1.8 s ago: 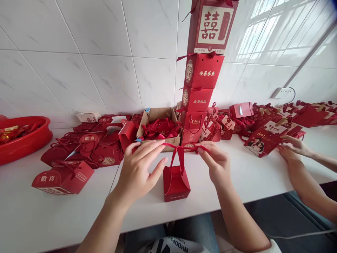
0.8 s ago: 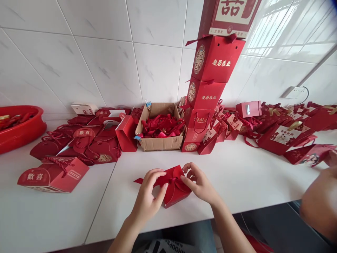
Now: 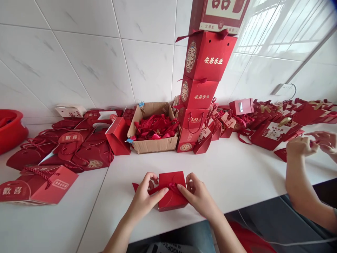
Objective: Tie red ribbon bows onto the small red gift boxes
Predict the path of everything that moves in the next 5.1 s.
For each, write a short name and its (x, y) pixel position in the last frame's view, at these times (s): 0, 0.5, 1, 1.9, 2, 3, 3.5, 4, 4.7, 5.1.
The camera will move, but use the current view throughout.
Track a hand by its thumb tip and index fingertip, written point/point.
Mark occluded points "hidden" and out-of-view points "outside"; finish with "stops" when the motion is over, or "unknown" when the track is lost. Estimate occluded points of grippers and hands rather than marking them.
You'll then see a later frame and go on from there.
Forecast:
small red gift box: (172, 190) (171, 190) (173, 191) (173, 198) (173, 198) (176, 197) (174, 201) (175, 198) stops
red satin ribbon: (173, 187) (171, 187) (173, 188) (181, 187) (182, 187) (175, 189) (181, 176) (176, 181) (175, 181) (176, 183)
left hand: (165, 186)/(158, 183) (165, 186)/(149, 192) (165, 186)/(156, 187) (181, 183)/(179, 181) (181, 182)/(180, 184) (166, 186)/(158, 194) (179, 172)/(185, 184) (171, 186)/(172, 189) (170, 184)/(172, 188) (171, 182)/(174, 184)
right hand: (179, 185)/(188, 188) (185, 186)/(200, 192) (189, 188)/(192, 197) (183, 190)/(180, 185) (182, 187)/(181, 182) (182, 185)/(181, 190) (175, 192)/(178, 196) (179, 186)/(177, 190) (179, 189)/(173, 184) (179, 187)/(175, 195)

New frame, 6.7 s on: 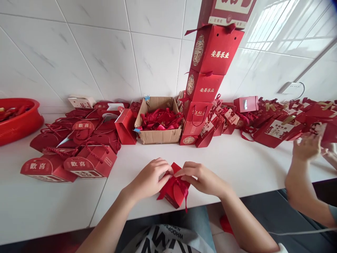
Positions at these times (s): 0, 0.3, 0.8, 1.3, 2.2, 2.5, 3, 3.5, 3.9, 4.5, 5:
small red gift box: (174, 187) (175, 185) (175, 186) (175, 185) (179, 184) (179, 184) (180, 183) (181, 183) (182, 184) stops
left hand: (170, 174)/(171, 178) (166, 173)/(167, 177) (170, 171)/(172, 174) (172, 165)/(172, 170) (173, 182)/(168, 181) (173, 176)/(169, 179) (176, 173)/(170, 178) (181, 173)/(170, 181) (181, 177)/(168, 182) (182, 177)/(169, 185) (180, 178)/(165, 181)
right hand: (184, 177)/(174, 178) (189, 178)/(171, 184) (190, 179)/(169, 177) (187, 180)/(170, 185) (188, 180)/(174, 188) (187, 181)/(173, 188) (188, 182)/(175, 188) (190, 178)/(178, 187) (193, 171)/(191, 177) (194, 171)/(190, 167) (194, 167)/(192, 167)

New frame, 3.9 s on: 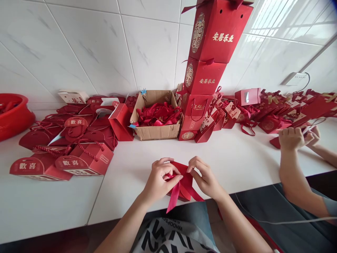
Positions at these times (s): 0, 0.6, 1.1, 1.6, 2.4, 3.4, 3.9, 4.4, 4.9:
red satin ribbon: (178, 183) (179, 182) (180, 182) (179, 181) (177, 177) (178, 177) stops
left hand: (179, 175)/(165, 180) (180, 174)/(166, 183) (178, 176)/(162, 179) (174, 171)/(169, 180) (166, 180)/(158, 194) (158, 175)/(158, 183) (172, 163)/(172, 166) (174, 164)/(170, 173) (176, 167)/(178, 165)
right hand: (191, 168)/(189, 174) (193, 168)/(188, 164) (192, 164)/(190, 164) (191, 167)/(186, 162) (178, 173)/(180, 177) (185, 179)/(186, 164) (189, 171)/(190, 172) stops

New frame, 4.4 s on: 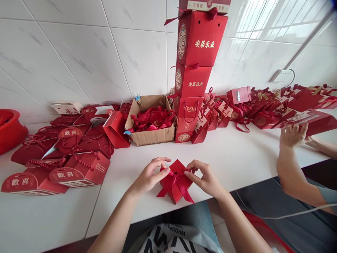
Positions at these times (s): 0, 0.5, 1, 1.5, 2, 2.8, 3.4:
left hand: (170, 167)/(166, 176) (173, 170)/(174, 168) (178, 176)/(178, 178) (169, 167)/(167, 165) (171, 162)/(171, 166) stops
right hand: (186, 172)/(187, 174) (186, 173)/(187, 176) (188, 171)/(190, 175) (191, 173)/(195, 179) (189, 182)/(196, 191) (188, 183)/(179, 177) (188, 191)/(174, 177)

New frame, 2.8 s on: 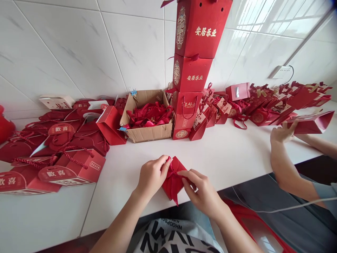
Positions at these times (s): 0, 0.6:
right hand: (186, 181)/(176, 175) (185, 189)/(171, 175)

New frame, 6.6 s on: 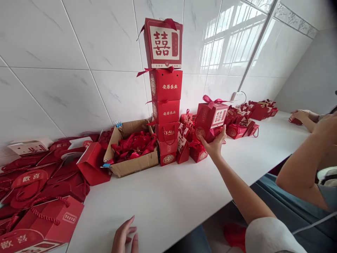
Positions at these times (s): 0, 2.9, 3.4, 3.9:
small red gift box: (212, 118) (202, 127) stops
red gift box with cream double-happiness panel: (163, 44) (209, 106) stops
right hand: (201, 137)/(224, 125) (201, 112)/(216, 94) (228, 129)/(251, 115) (203, 192)/(209, 184)

